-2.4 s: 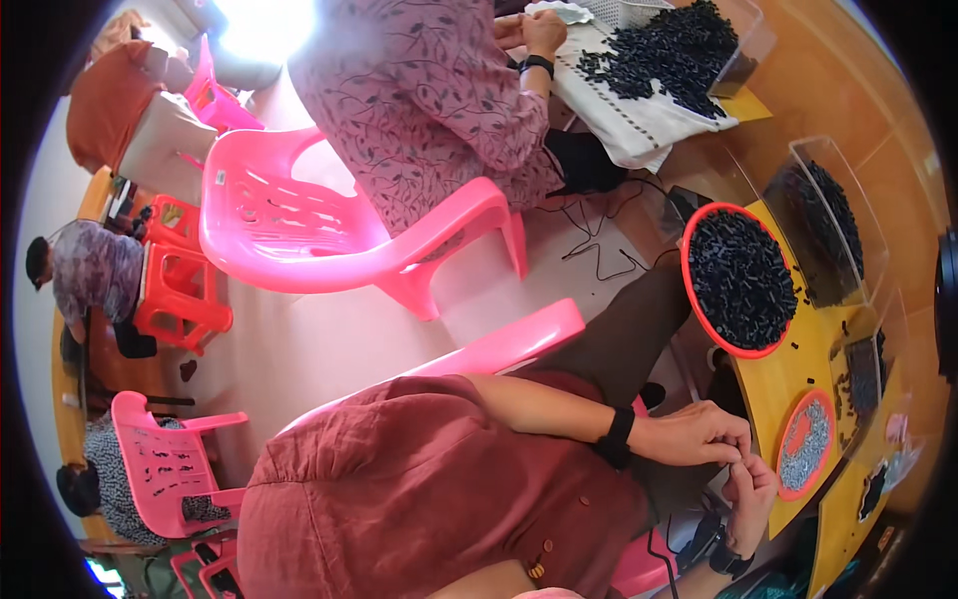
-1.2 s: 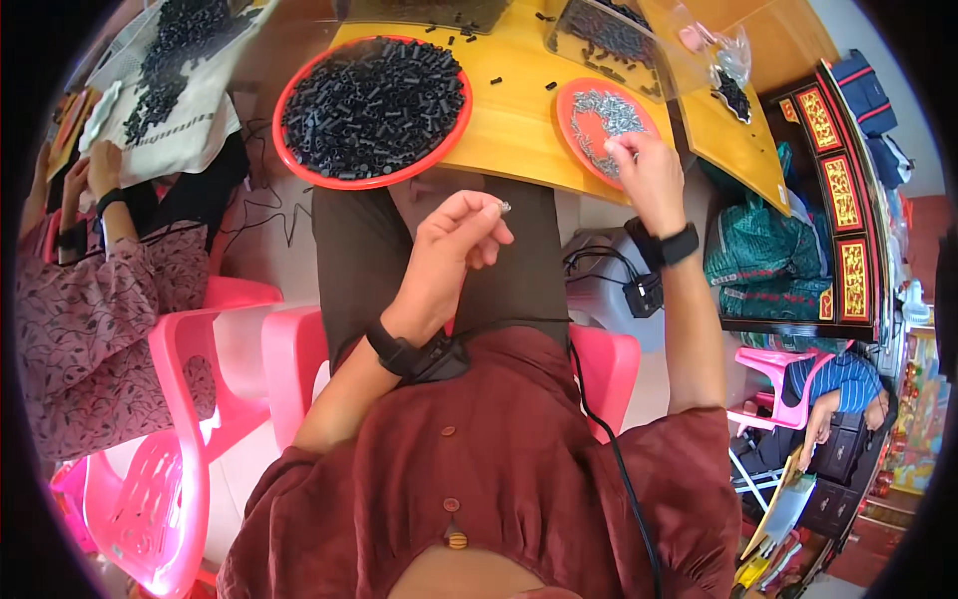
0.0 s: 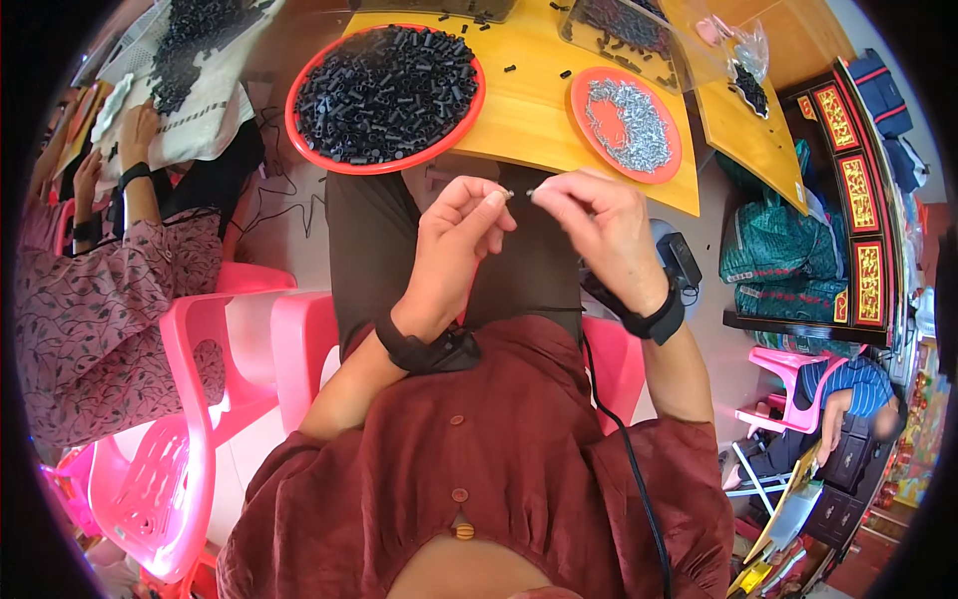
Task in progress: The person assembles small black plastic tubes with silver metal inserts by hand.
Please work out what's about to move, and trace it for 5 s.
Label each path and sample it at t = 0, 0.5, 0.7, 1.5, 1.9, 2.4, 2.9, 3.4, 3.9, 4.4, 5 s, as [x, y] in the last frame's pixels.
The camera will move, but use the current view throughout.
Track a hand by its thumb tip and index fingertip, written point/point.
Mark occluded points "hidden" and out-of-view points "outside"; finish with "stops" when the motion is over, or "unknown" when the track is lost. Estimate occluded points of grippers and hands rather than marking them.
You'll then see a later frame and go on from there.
small black plastic tube: [504, 195] [511, 199] [509, 196] [490, 196] [507, 188] [496, 197] [465, 193] [464, 195] [478, 199] [495, 192] [497, 190]
small black plastic tube: [510, 69] [510, 69] [510, 69] [510, 69] [510, 69] [510, 69] [510, 69] [513, 77] [508, 116] [500, 191] [509, 196]
small silver metal insert: [530, 193] [515, 199] [512, 195] [493, 196] [507, 188] [485, 191] [465, 194] [464, 195] [478, 199] hidden hidden
left hand: [498, 197]/[503, 198] [497, 197]/[510, 206] [497, 192]/[513, 203] [472, 182]/[491, 185] [484, 188]/[498, 183] [479, 190]/[486, 187] [443, 177]/[460, 185] [444, 176]/[464, 188] [461, 177]/[470, 176] [476, 189]/[493, 184] [479, 187]/[495, 176]
right hand: [554, 193]/[556, 191] [550, 189]/[546, 179] [535, 194]/[531, 189] [513, 203]/[511, 189] [531, 189]/[528, 177] [516, 198]/[514, 186] [530, 92]/[533, 92] [523, 80]/[529, 76] [511, 192]/[502, 171] [510, 204]/[509, 185] [520, 214]/[517, 180]

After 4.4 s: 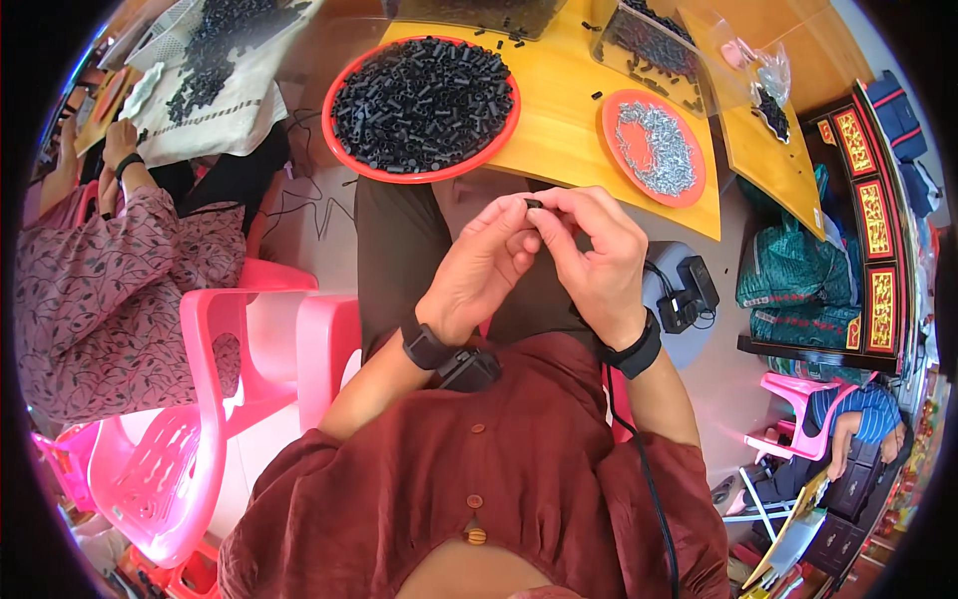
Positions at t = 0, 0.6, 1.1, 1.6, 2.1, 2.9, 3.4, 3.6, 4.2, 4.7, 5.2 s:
small black plastic tube: [528, 205] [531, 204] [533, 209] [536, 216] [540, 217] [579, 192] [601, 177] hidden hidden hidden hidden
small black plastic tube: [536, 204] [543, 210] [542, 218] [542, 226] [550, 228] [586, 192] [608, 171] hidden hidden hidden hidden
small black plastic tube: [597, 94] [597, 94] [597, 94] [597, 94] [597, 94] [597, 94] [597, 94] [597, 94] hidden hidden [516, 237]
left hand: [510, 202]/[526, 198] [513, 200]/[529, 191] [523, 207]/[538, 199] [528, 218]/[544, 211] [537, 223]/[548, 211] [549, 255]/[554, 209] [525, 224]/[538, 210] [514, 217]/[527, 205] [514, 214]/[524, 206] [517, 222]/[522, 214] [509, 220]/[515, 216]
right hand: [544, 218]/[544, 199] [553, 228]/[552, 195] [554, 232]/[557, 194] [551, 237]/[554, 196] [554, 247]/[563, 203] [551, 271]/[569, 240] [596, 191]/[639, 185] [651, 49]/[680, 65] [604, 92]/[595, 91] [539, 227]/[531, 185] [648, 157]/[653, 161]

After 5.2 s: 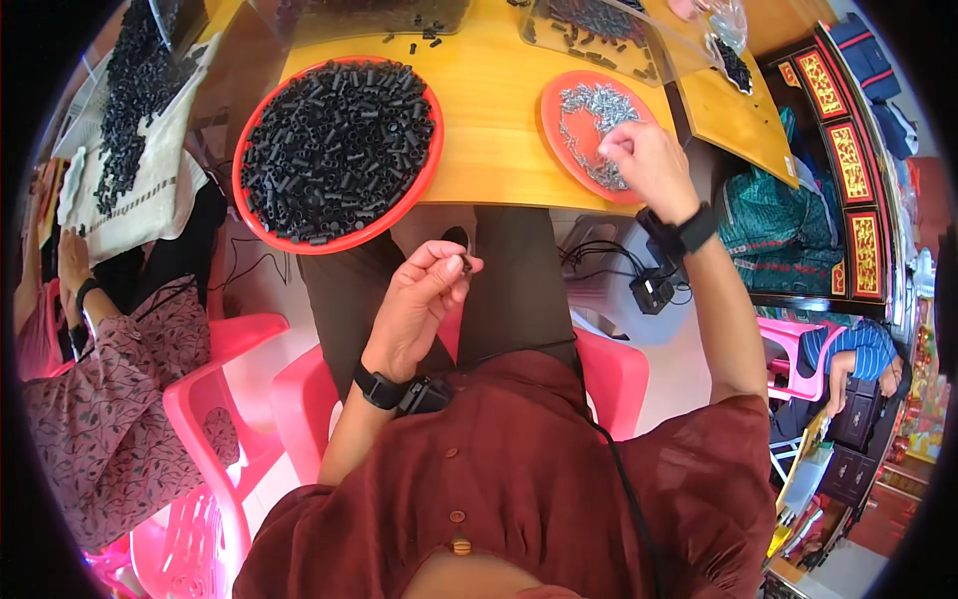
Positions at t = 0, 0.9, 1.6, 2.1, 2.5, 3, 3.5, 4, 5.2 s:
small black plastic tube: [465, 265] [450, 251] [439, 250] [446, 249] [460, 253] [456, 249] stops
small black plastic tube: [436, 43] [436, 43] [436, 43] [436, 43] [436, 43] [436, 43] [436, 43] [440, 51] [452, 255]
small silver metal insert: hidden hidden hidden hidden [463, 260] [451, 250] [445, 247] [440, 246] hidden
left hand: [452, 262]/[458, 254] [430, 250]/[445, 237] [420, 248]/[434, 233] [425, 248]/[439, 235] [440, 251]/[447, 238] [438, 251]/[446, 239] [426, 246]/[436, 235] [421, 245]/[431, 234] [433, 250]/[440, 234]
right hand: [600, 150]/[606, 153] [602, 154]/[610, 155] [610, 135]/[613, 134] [596, 135]/[602, 137] [480, 265]/[485, 250] [461, 259]/[472, 236] [453, 53]/[449, 38] [453, 48]/[448, 45] [469, 263]/[487, 240]

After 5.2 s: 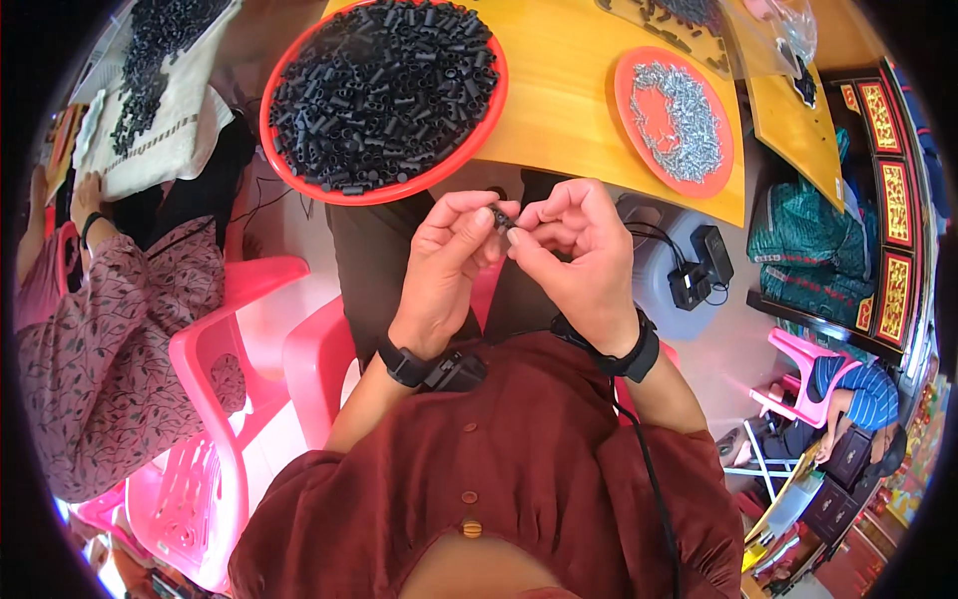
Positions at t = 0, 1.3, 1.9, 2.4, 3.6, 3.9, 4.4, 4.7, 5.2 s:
small black plastic tube: [498, 216] [512, 225] [540, 241] hidden hidden hidden hidden hidden hidden
small black plastic tube: [509, 225] [516, 242] [538, 260] hidden hidden hidden hidden hidden hidden
small black plastic tube: hidden hidden hidden hidden outside outside outside [514, 11] [531, 231]
left hand: [482, 213]/[492, 197] [504, 228]/[510, 205] [534, 246]/[546, 261] [556, 270]/[557, 290] [542, 242]/[568, 261] [524, 236]/[550, 252] [508, 226]/[536, 239] [510, 228]/[536, 237] [513, 232]/[526, 221]
right hand: [522, 233]/[545, 212] [524, 255]/[532, 202] [542, 281]/[548, 228] [563, 293]/[581, 260] outside outside outside [531, 18]/[531, 19] [534, 238]/[536, 208]

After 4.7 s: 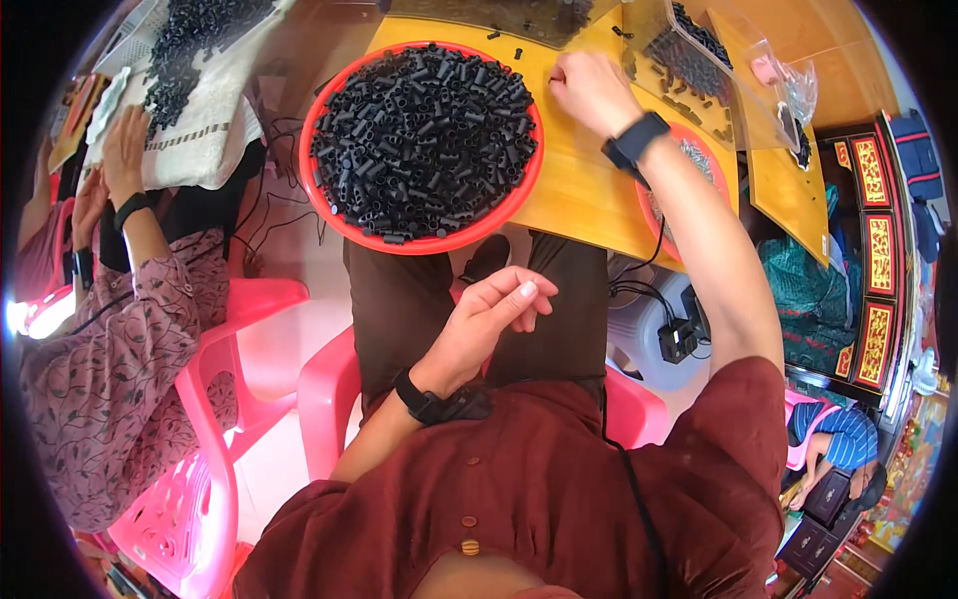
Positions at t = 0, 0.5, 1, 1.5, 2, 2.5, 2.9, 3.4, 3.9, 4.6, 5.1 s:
small black plastic tube: [552, 78] [553, 295] [542, 297] [536, 290] [528, 286] [530, 282] [535, 288] [540, 292] [546, 297] [518, 279] [518, 280]
small black plastic tube: [518, 52] [518, 52] [518, 52] [518, 52] [518, 52] [518, 52] [518, 52] [518, 52] [518, 52] [518, 52] [535, 112]
small silver metal insert: hidden hidden hidden hidden hidden [555, 297] [551, 289] [547, 312] [541, 291] [529, 283] [520, 277]
left hand: [531, 287]/[552, 296] [532, 290]/[544, 280] [525, 284]/[540, 279] [518, 279]/[534, 273] [511, 275]/[527, 268] [514, 274]/[534, 264] [520, 276]/[543, 268] [538, 293]/[540, 288] [535, 294]/[541, 278] [502, 277]/[517, 267] [503, 274]/[514, 265]
right hand: [564, 83]/[563, 82] [554, 300]/[558, 274] [676, 192]/[676, 188] [668, 192]/[669, 190] [662, 164]/[667, 165] [570, 301]/[575, 297] [566, 291]/[570, 273] [558, 306]/[559, 281] [561, 306]/[564, 301] [540, 61]/[522, 48] [543, 74]/[537, 70]

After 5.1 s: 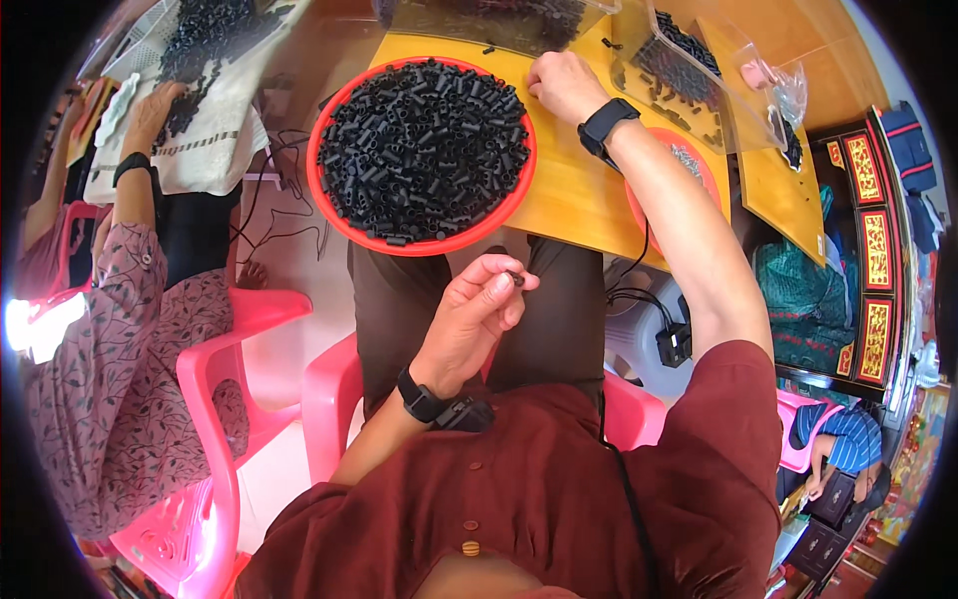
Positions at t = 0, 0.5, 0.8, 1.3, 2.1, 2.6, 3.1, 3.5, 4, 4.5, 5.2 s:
small black plastic tube: [518, 280] [517, 278] [520, 280] [526, 291] [536, 298] [544, 304] [564, 323] [570, 335] [577, 350] hidden hidden
small black plastic tube: [531, 121] [556, 219] [536, 290] [540, 302] [548, 311] [555, 321] [563, 335] [569, 347] [577, 361] hidden hidden
left hand: [503, 277]/[513, 268] [499, 275]/[515, 265] [503, 280]/[519, 264] [509, 288]/[524, 275] [528, 300]/[536, 283] [543, 312]/[554, 293] [566, 333]/[568, 297] [570, 339]/[567, 295] [569, 330]/[583, 312] [535, 290]/[545, 291] [527, 282]/[534, 283]
right hand: [538, 87]/[532, 84] [564, 201]/[551, 197] [547, 291]/[548, 276] [549, 310]/[558, 288] [553, 321]/[577, 293] [556, 331]/[574, 305] [567, 357]/[588, 322] [569, 357]/[584, 328] [576, 363]/[597, 339] [700, 143]/[725, 145] [440, 73]/[441, 61]

